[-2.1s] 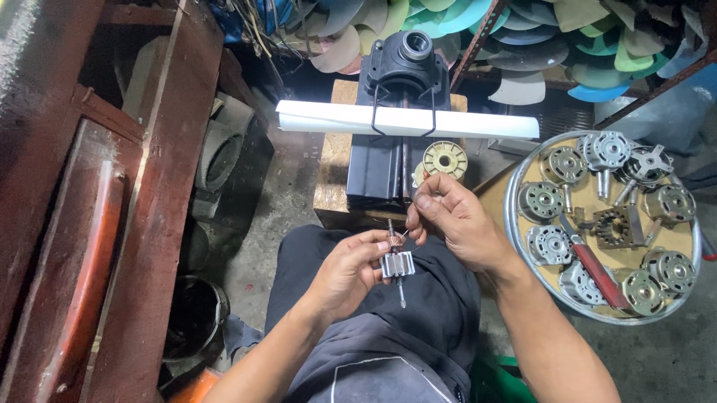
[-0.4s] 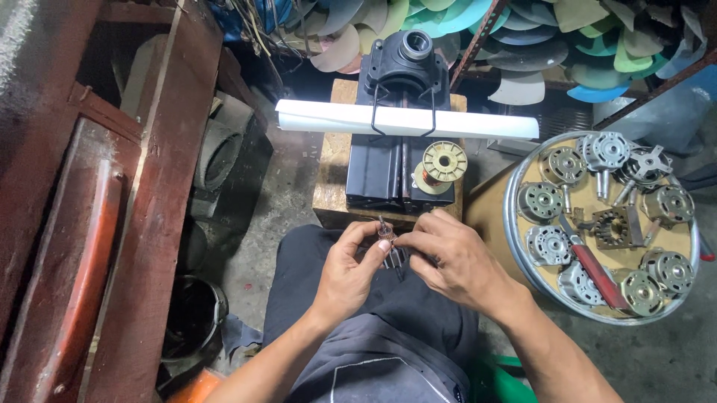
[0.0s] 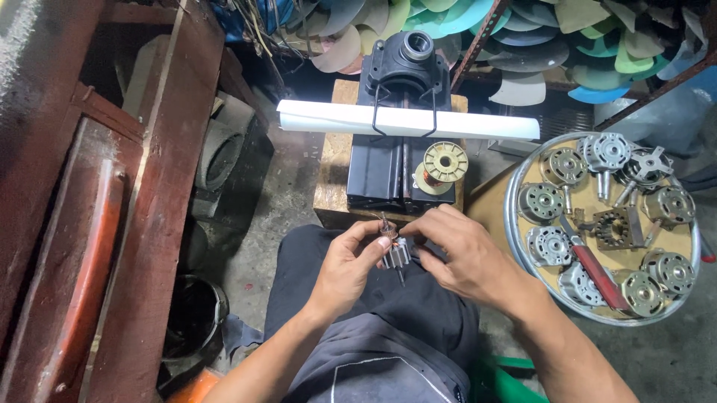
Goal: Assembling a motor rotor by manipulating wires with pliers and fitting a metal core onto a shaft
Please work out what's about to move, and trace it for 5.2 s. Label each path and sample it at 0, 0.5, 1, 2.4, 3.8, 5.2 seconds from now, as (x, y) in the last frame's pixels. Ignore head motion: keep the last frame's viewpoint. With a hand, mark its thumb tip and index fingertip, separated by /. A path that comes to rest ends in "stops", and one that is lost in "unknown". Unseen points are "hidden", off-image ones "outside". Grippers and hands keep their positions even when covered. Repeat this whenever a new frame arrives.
left hand: (387, 240)/(392, 228) (392, 243)/(398, 231) (393, 243)/(404, 236) (381, 244)/(396, 230) (397, 259)/(396, 227) (387, 255)/(401, 239)
right hand: (419, 249)/(403, 236) (409, 242)/(402, 241) (398, 243)/(398, 241) (401, 239)/(402, 239) (406, 225)/(408, 226) (393, 237)/(395, 236)

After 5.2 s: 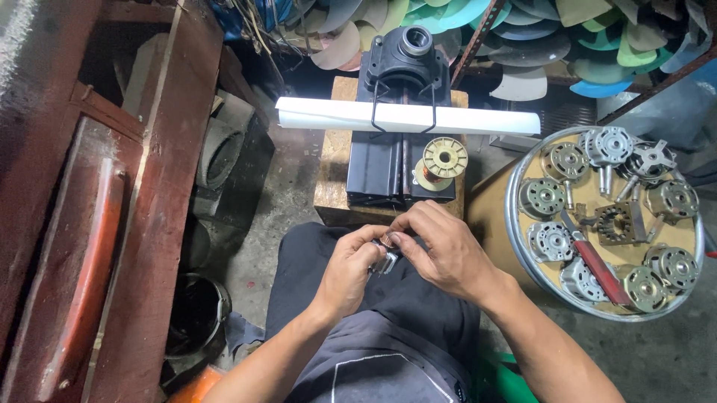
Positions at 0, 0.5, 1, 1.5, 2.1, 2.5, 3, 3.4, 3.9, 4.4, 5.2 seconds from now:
metal motor rotor with shaft and copper wire: (384, 259) (383, 259) (383, 258) (379, 253) (381, 250) (393, 248) (393, 246) (394, 247) (396, 250) (394, 248) (391, 247)
left hand: (387, 253)/(402, 236) (385, 256)/(400, 241) (384, 252)/(400, 237) (384, 249)/(397, 231) (392, 249)/(397, 225) (399, 248)/(400, 224) (405, 250)/(394, 221) (403, 252)/(391, 220) (409, 254)/(398, 225) (407, 251)/(398, 223) (403, 253)/(392, 220)
right hand: (393, 234)/(396, 233) (392, 237)/(394, 236) (394, 238)/(395, 233) (393, 242)/(392, 234) (394, 235)/(395, 232) (419, 214)/(412, 201) (413, 244)/(403, 231) (413, 243)/(401, 232) (409, 228)/(401, 218) (409, 232)/(407, 232) (412, 236)/(404, 237)

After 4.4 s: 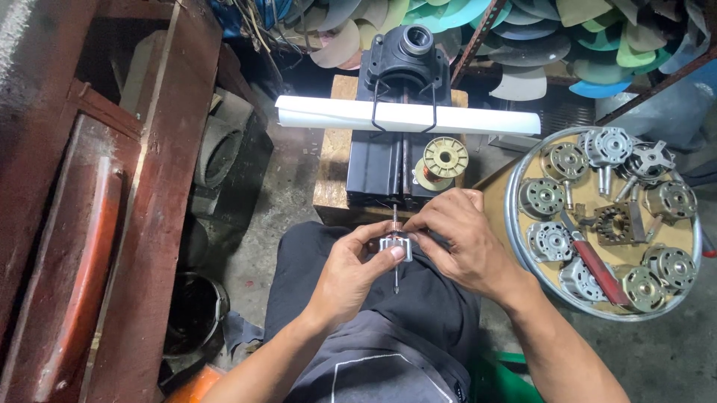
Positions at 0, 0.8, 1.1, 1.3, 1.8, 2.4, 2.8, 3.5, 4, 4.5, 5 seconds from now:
left hand: (408, 252)/(399, 223) (404, 254)/(393, 221) (406, 255)/(397, 224) (405, 257)/(396, 225) (408, 259)/(401, 227) (407, 258)/(402, 228) (398, 250)/(403, 228) (392, 251)/(404, 233) (386, 252)/(397, 234) (384, 252)/(395, 234) (389, 257)/(401, 242)
right hand: (410, 233)/(408, 233) (413, 237)/(405, 238) (414, 235)/(408, 233) (413, 236)/(410, 235) (413, 232)/(418, 235) (411, 233)/(421, 237) (401, 237)/(411, 241) (393, 241)/(400, 243) (404, 241)/(403, 238) (412, 246)/(412, 246) (415, 241)/(406, 248)

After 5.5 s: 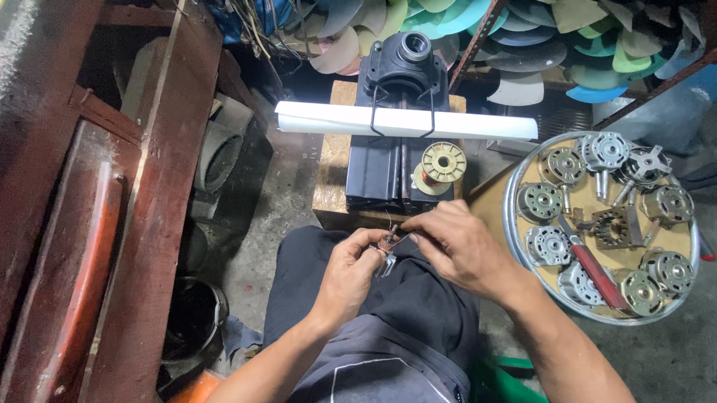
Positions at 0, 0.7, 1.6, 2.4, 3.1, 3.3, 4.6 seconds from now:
left hand: (383, 259)/(397, 244) (380, 256)/(395, 243) (397, 257)/(399, 229) (406, 261)/(397, 231) (407, 265)/(396, 236) (409, 267)/(396, 236) (399, 263)/(387, 224)
right hand: (418, 232)/(405, 231) (396, 243)/(400, 237) (411, 240)/(403, 238) (410, 234)/(406, 230) (407, 226)/(403, 225) (405, 226)/(401, 225) (415, 242)/(403, 235)

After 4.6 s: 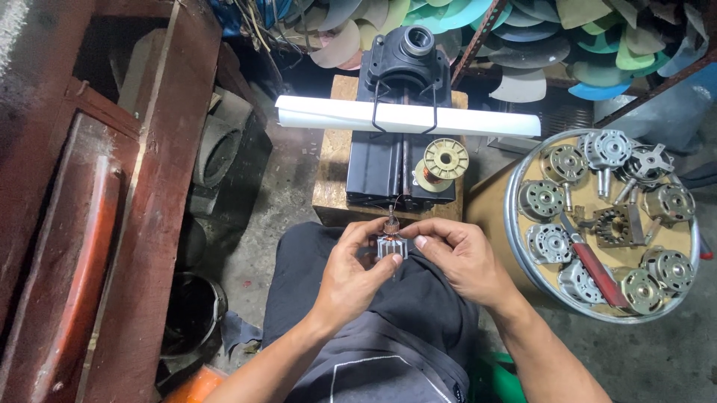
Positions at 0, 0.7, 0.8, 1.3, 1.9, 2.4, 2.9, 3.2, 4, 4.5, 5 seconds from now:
metal motor rotor with shaft and copper wire: (392, 249) (396, 254) (396, 255) (400, 260) (401, 262) (397, 260) (396, 255) (402, 253) (408, 254) (407, 258) (403, 260)
left hand: (401, 261)/(389, 222) (404, 265)/(393, 226) (403, 265)/(394, 226) (401, 267)/(404, 230) (394, 266)/(409, 233) (390, 266)/(406, 235) (394, 261)/(398, 229) (397, 254)/(406, 227) (401, 258)/(414, 230) (400, 259)/(414, 235) (398, 261)/(411, 236)
right hand: (417, 240)/(405, 233) (429, 248)/(402, 240) (431, 247)/(402, 242) (433, 246)/(405, 244) (429, 248)/(416, 240) (425, 254)/(419, 247) (428, 248)/(427, 220) (446, 248)/(442, 226) (461, 259)/(459, 244) (429, 268)/(431, 233) (420, 266)/(419, 237)

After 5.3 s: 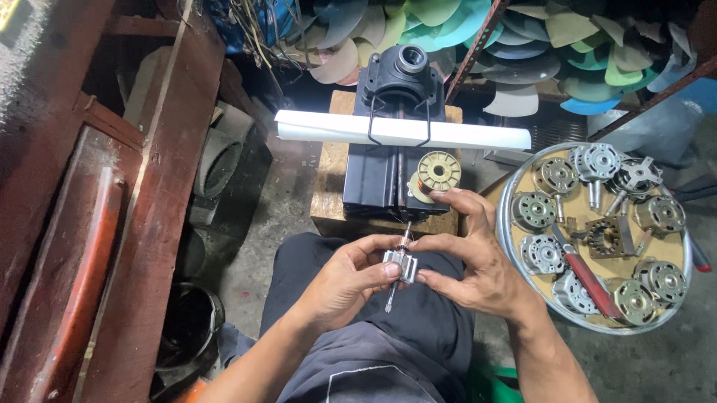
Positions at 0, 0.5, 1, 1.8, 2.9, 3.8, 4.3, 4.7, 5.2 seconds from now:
left hand: (395, 270)/(406, 243) (393, 264)/(408, 244) (398, 267)/(409, 242) (400, 273)/(404, 244) (416, 281)/(405, 241) (412, 284)/(406, 242) (411, 279)/(404, 243) (410, 279)/(405, 244) (406, 273)/(406, 245)

